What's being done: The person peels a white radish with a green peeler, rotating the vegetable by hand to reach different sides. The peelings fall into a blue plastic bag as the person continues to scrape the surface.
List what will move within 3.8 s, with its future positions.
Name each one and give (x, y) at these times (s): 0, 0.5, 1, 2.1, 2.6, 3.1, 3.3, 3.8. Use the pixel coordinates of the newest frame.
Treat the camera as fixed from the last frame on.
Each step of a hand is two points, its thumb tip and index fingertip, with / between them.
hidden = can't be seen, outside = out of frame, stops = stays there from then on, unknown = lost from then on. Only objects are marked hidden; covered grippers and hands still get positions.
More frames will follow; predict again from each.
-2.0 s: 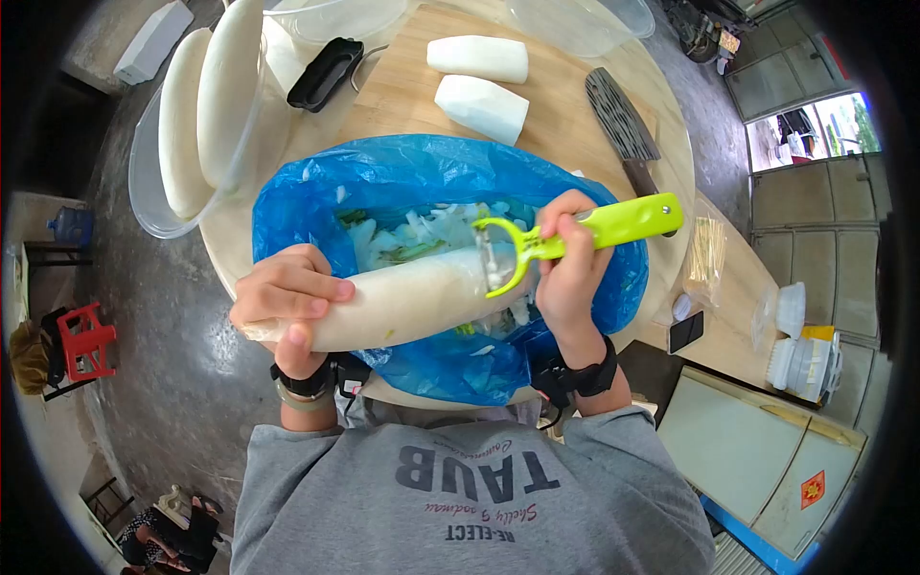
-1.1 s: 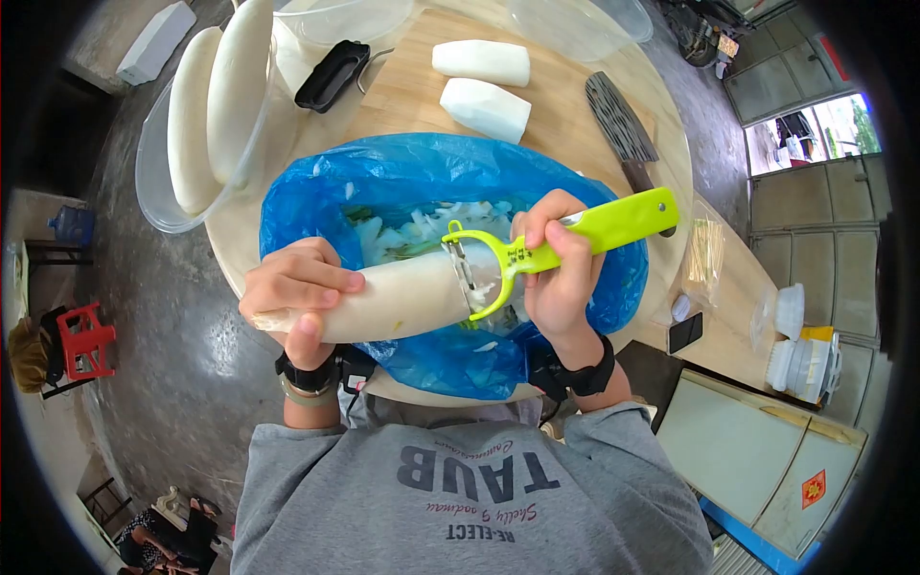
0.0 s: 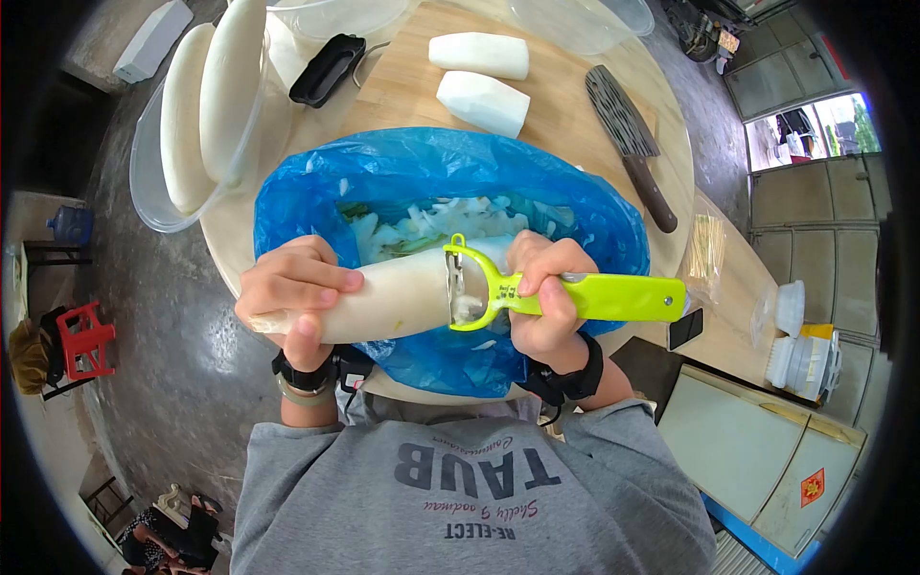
lime green peeler: (561, 295) (573, 272) (581, 283) (589, 256) (567, 257) (554, 253) (592, 230) (556, 239)
right hand: (539, 278)/(525, 283) (573, 258)/(551, 265) (579, 276)/(559, 275) (581, 237)/(560, 252) (549, 241)/(529, 253) (536, 236)/(515, 256) (575, 207)/(557, 225) (534, 215)/(519, 233)

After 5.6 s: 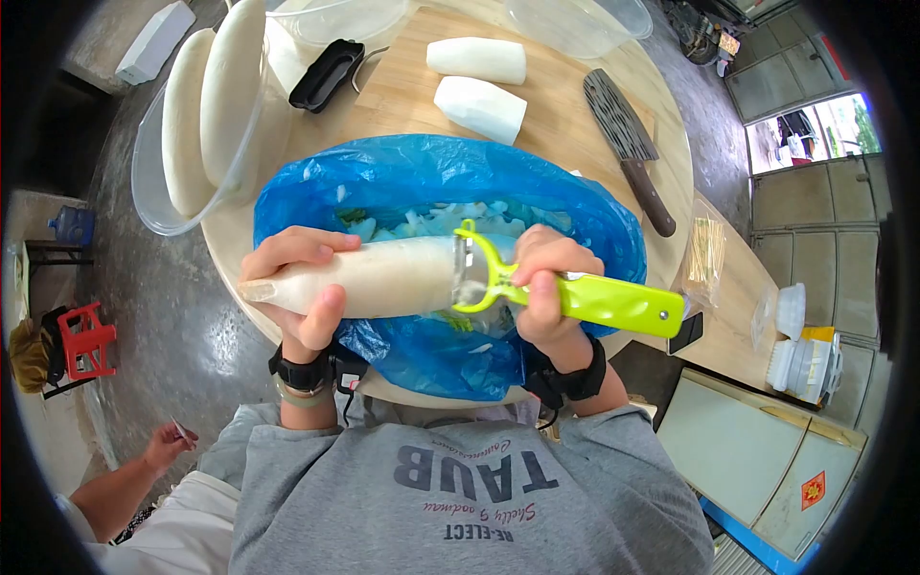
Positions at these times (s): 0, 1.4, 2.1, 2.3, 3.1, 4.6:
lime green peeler: (565, 293) (539, 277) (560, 289) (540, 292) (584, 271) (569, 258)
right hand: (523, 274)/(520, 271) (505, 269)/(498, 273) (550, 282)/(530, 282) (510, 284)/(506, 282) (583, 250)/(560, 254) (545, 237)/(529, 247)

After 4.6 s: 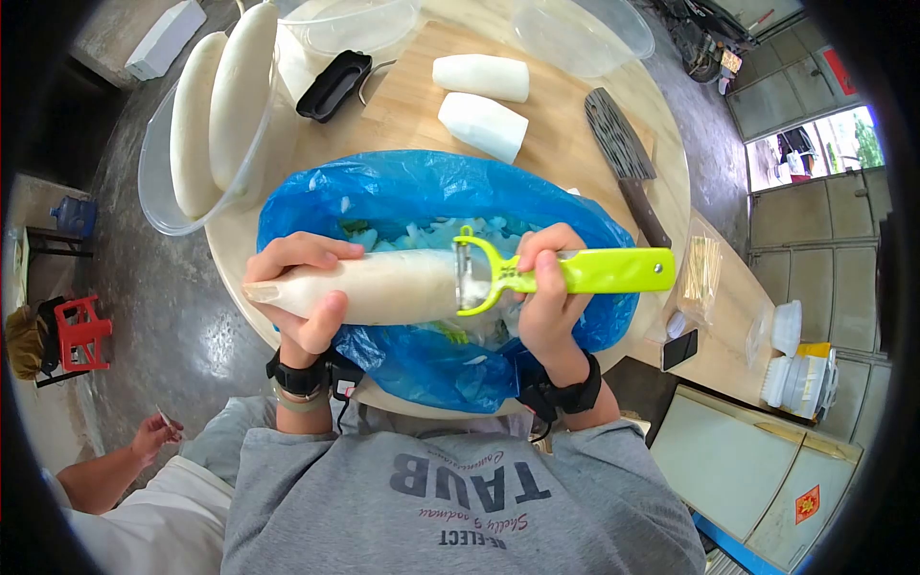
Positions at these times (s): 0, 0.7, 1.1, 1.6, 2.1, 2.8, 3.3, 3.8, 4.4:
lime green peeler: (562, 273) (586, 262) (555, 270) (568, 269) (586, 284) (588, 260) (565, 259) (544, 271) (555, 266)
right hand: (539, 252)/(524, 262) (583, 239)/(561, 250) (529, 250)/(515, 260) (562, 251)/(539, 260) (595, 264)/(569, 274) (584, 237)/(566, 250) (547, 237)/(531, 254) (526, 255)/(506, 267) (537, 249)/(519, 263)

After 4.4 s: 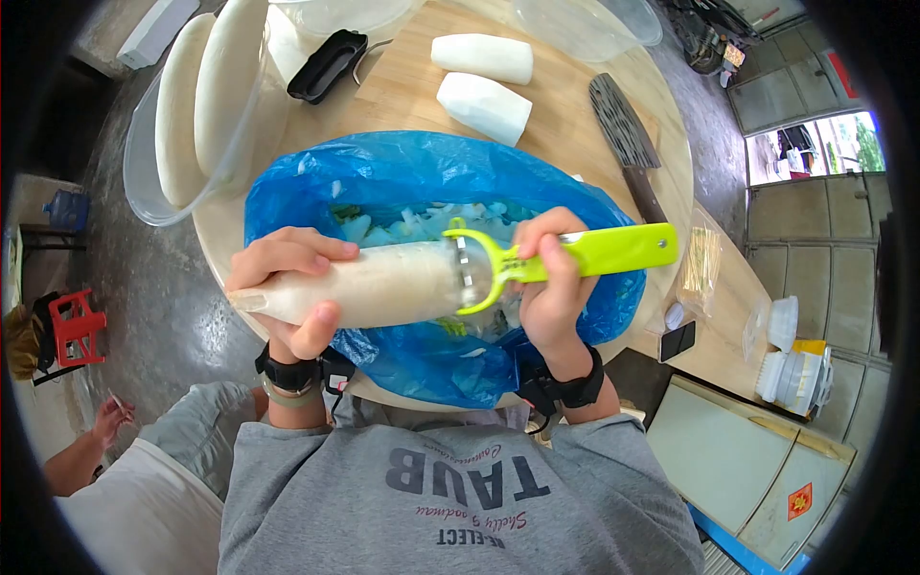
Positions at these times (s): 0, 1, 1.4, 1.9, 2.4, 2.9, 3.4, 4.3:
lime green peeler: (562, 257) (546, 269) (565, 262) (575, 257) (582, 260) (572, 256) (561, 272) (528, 283)
right hand: (544, 239)/(524, 253) (525, 249)/(506, 263) (562, 240)/(539, 251) (565, 234)/(541, 245) (575, 239)/(551, 250) (557, 237)/(535, 245) (537, 250)/(520, 255) (514, 261)/(493, 268)

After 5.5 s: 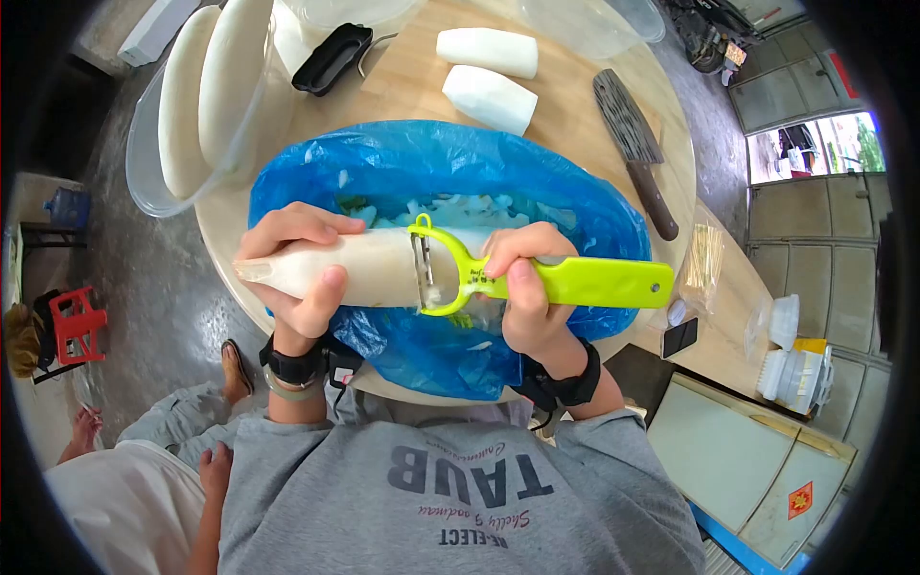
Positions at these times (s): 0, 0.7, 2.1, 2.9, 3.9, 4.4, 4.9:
long white radish: (388, 267) (379, 272) (395, 276) (396, 273) (437, 268) (451, 254) (434, 234)
lime green peeler: (540, 280) (535, 272) (593, 234) (593, 253) (611, 237) (632, 234) (621, 237)
left hand: (343, 268)/(329, 232) (344, 279)/(328, 238) (349, 293)/(332, 253) (348, 293)/(330, 248) (354, 249)/(379, 214) (323, 196)/(382, 207) (342, 197)/(349, 178)
right hand: (512, 255)/(493, 259) (513, 250)/(489, 258) (581, 208)/(561, 221) (587, 230)/(568, 235) (635, 218)/(599, 209) (668, 222)/(626, 207) (649, 224)/(603, 212)

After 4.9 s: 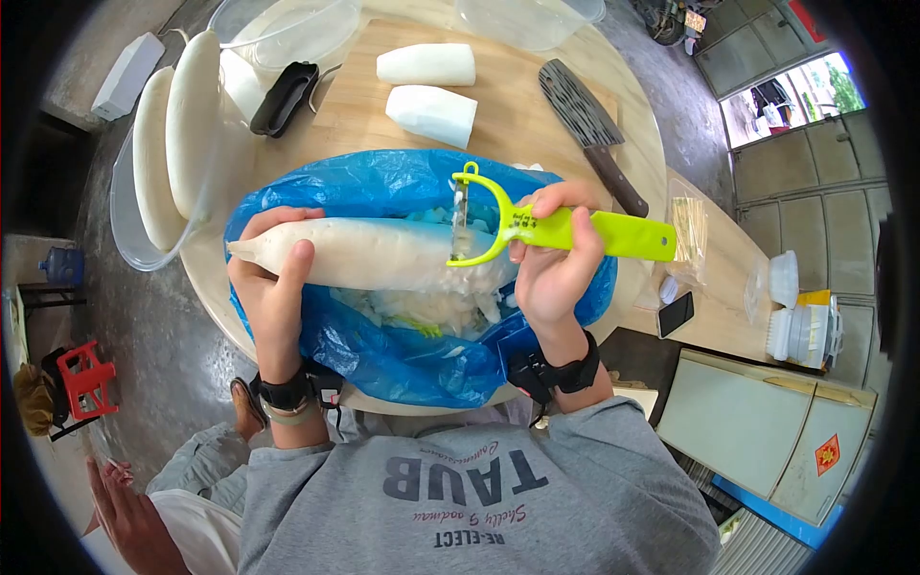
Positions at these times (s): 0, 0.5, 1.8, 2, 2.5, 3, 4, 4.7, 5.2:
long white radish: (385, 254) (374, 257) (354, 269) (350, 270) (355, 273) (355, 274) (351, 277) (352, 277) (356, 284)
lime green peeler: (562, 229) (504, 313) (521, 289) (477, 313) (514, 294) (540, 259) (483, 267) (482, 277) (498, 263)
left hand: (295, 235)/(301, 215) (310, 242)/(310, 215) (277, 245)/(282, 246) (276, 246)/(283, 249) (277, 252)/(284, 252) (278, 256)/(286, 254) (279, 261)/(286, 256) (280, 264)/(284, 257) (283, 279)/(284, 262)
right hand: (588, 210)/(540, 206) (482, 322)/(464, 293) (499, 275)/(477, 274) (439, 304)/(429, 297) (493, 281)/(472, 275) (523, 239)/(496, 250) (458, 253)/(438, 267) (462, 259)/(441, 275) (484, 245)/(461, 264)

